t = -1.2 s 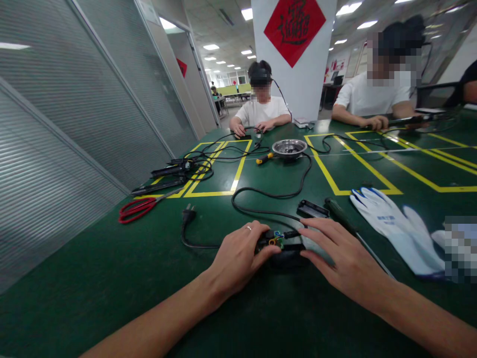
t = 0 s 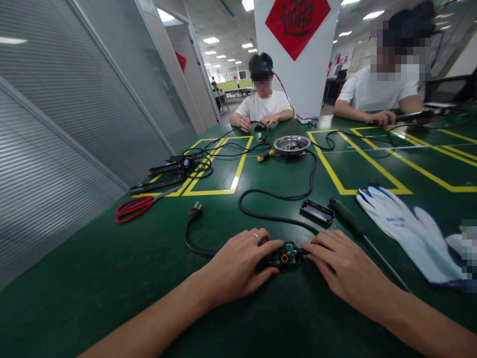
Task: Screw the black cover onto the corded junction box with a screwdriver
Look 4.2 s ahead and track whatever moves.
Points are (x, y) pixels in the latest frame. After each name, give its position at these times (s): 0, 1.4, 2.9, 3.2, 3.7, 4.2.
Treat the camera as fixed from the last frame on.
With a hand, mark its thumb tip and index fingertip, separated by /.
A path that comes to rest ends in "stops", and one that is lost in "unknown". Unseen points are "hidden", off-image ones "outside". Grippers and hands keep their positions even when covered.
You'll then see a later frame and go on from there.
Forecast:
black box cover: (317, 213) (320, 218) (281, 252) stops
long screwdriver with dark green handle: (360, 232) (360, 232) (360, 232) (357, 229) (405, 196) (388, 206)
left hand: (275, 272)/(286, 246) (271, 270)/(279, 249) (283, 272)/(288, 241) (293, 281)/(291, 227) (281, 273)/(289, 241) (279, 271)/(292, 249)
right hand: (314, 256)/(301, 250) (325, 226)/(322, 205) (338, 226)/(332, 214) (339, 224)/(346, 217) (414, 182)/(418, 182) (387, 197)/(394, 195)

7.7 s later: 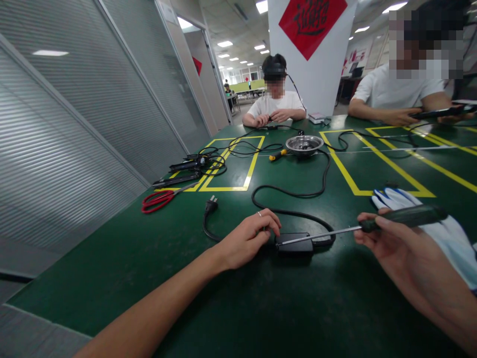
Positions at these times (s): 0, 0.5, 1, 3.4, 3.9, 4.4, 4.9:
black box cover: (294, 243) (294, 242) (302, 241) (293, 243) (293, 243) (272, 231) (263, 226)
black box base shell: (294, 254) (294, 252) (303, 251) (296, 255) (296, 255) (274, 241) (267, 236)
long screwdriver with dark green handle: (367, 226) (377, 223) (411, 215) (371, 227) (367, 238) (376, 199) (357, 202)
left hand: (269, 234)/(281, 240) (274, 249)/(281, 243) (294, 260)/(313, 244) (292, 264)/(295, 234) (292, 264)/(296, 232) (270, 245)/(280, 216) (269, 237)/(269, 223)
right hand: (379, 218)/(376, 212) (388, 213)/(387, 209) (423, 206)/(431, 200) (399, 225)/(473, 185) (417, 240)/(473, 188) (421, 193)/(411, 192) (383, 200)/(382, 195)

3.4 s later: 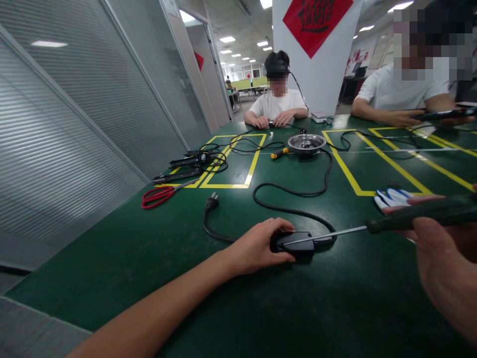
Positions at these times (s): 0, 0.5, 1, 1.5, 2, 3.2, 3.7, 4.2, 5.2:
black box cover: (295, 242) (295, 242) (273, 229) (264, 224) stops
black box base shell: (298, 254) (298, 254) (275, 239) (268, 233) (265, 236) (264, 232) hidden hidden (267, 235)
long screwdriver with dark green handle: (376, 227) (374, 237) (380, 199) (360, 202) (350, 213) (352, 213) (353, 213) (353, 213) (369, 201)
left hand: (294, 263)/(297, 232) (294, 262)/(298, 231) (271, 243)/(282, 214) (270, 235)/(271, 221) (269, 238)/(269, 224) (270, 233)/(267, 225) (277, 237)/(275, 223) (275, 237)/(273, 225) (277, 244)/(271, 224)
right hand: (406, 225)/outside (427, 240)/outside (427, 194)/(416, 193) (387, 200)/(386, 195) (368, 221)/(362, 210) (366, 218)/(358, 209) (325, 241)/(310, 228) (293, 232)/(281, 229) (413, 210)/(418, 188)

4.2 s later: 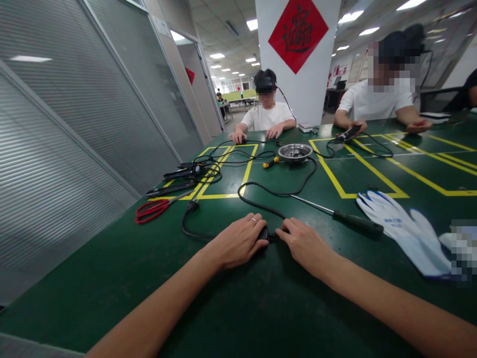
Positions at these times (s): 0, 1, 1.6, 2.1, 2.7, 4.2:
long screwdriver with dark green handle: (337, 215) (346, 203) (322, 207) (253, 186) (268, 177) (344, 225)
right hand: (287, 236)/(276, 234) (377, 208)/(382, 190) (347, 194)/(356, 180) (253, 165)/(241, 131) (264, 165)/(266, 103) (320, 197)/(322, 183)

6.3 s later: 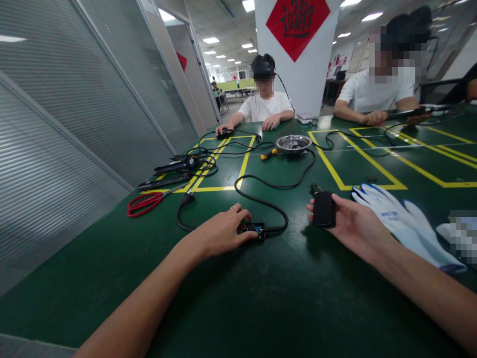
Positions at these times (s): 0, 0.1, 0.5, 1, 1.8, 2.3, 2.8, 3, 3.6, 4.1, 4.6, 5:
black box cover: (323, 209) (328, 209) (329, 215) (314, 211) (326, 213) (326, 213) (326, 213) (326, 213) (325, 218) (313, 215) (270, 230) (282, 242)
junction box circuit board with power cord: (253, 230) (254, 230) (254, 230) (249, 209) (244, 200) (282, 238) (288, 245) (288, 246) (284, 246) (281, 243) (283, 246) hidden
black box base shell: (255, 238) (257, 238) (256, 239) (253, 232) (269, 229) (289, 252) (290, 254) (288, 256) (286, 255) stops
left hand: (258, 235)/(252, 223) (258, 238)/(256, 225) (256, 242)/(261, 219) (259, 216)/(255, 203) (253, 201)/(245, 197) (291, 252)/(282, 234) (283, 260)/(287, 240) (293, 270)/(296, 228) (289, 258)/(295, 235) (290, 242)/(288, 219) (274, 246)/(280, 216) (287, 262)/(289, 231)
right hand: (334, 196)/(318, 194) (336, 196)/(319, 198) (336, 200)/(316, 203) (315, 216)/(310, 204) (279, 238)/(270, 231) (314, 249)/(305, 228) (315, 249)/(296, 236) (310, 250)/(297, 244) (326, 225)/(324, 213) (317, 232)/(321, 208) (327, 231)/(322, 218) (329, 228)/(321, 221)

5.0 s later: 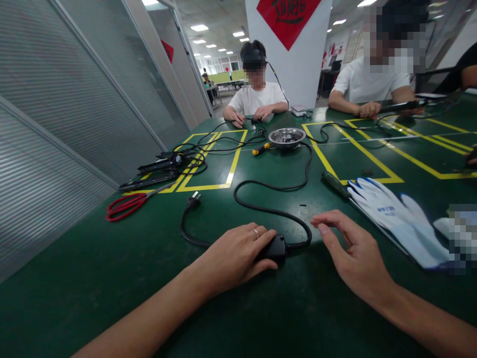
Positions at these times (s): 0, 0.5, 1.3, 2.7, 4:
long screwdriver with dark green handle: (350, 199) (350, 201) (386, 190) (371, 206) (364, 209)
left hand: (278, 268)/(280, 234) (287, 273)/(286, 225) (277, 273)/(281, 235) (275, 267)/(283, 243) (274, 265)/(285, 239)
right hand: (322, 230)/(314, 221) (339, 205)/(348, 199) (383, 178)/(393, 175) (370, 199)/(377, 198) (359, 204)/(364, 197)

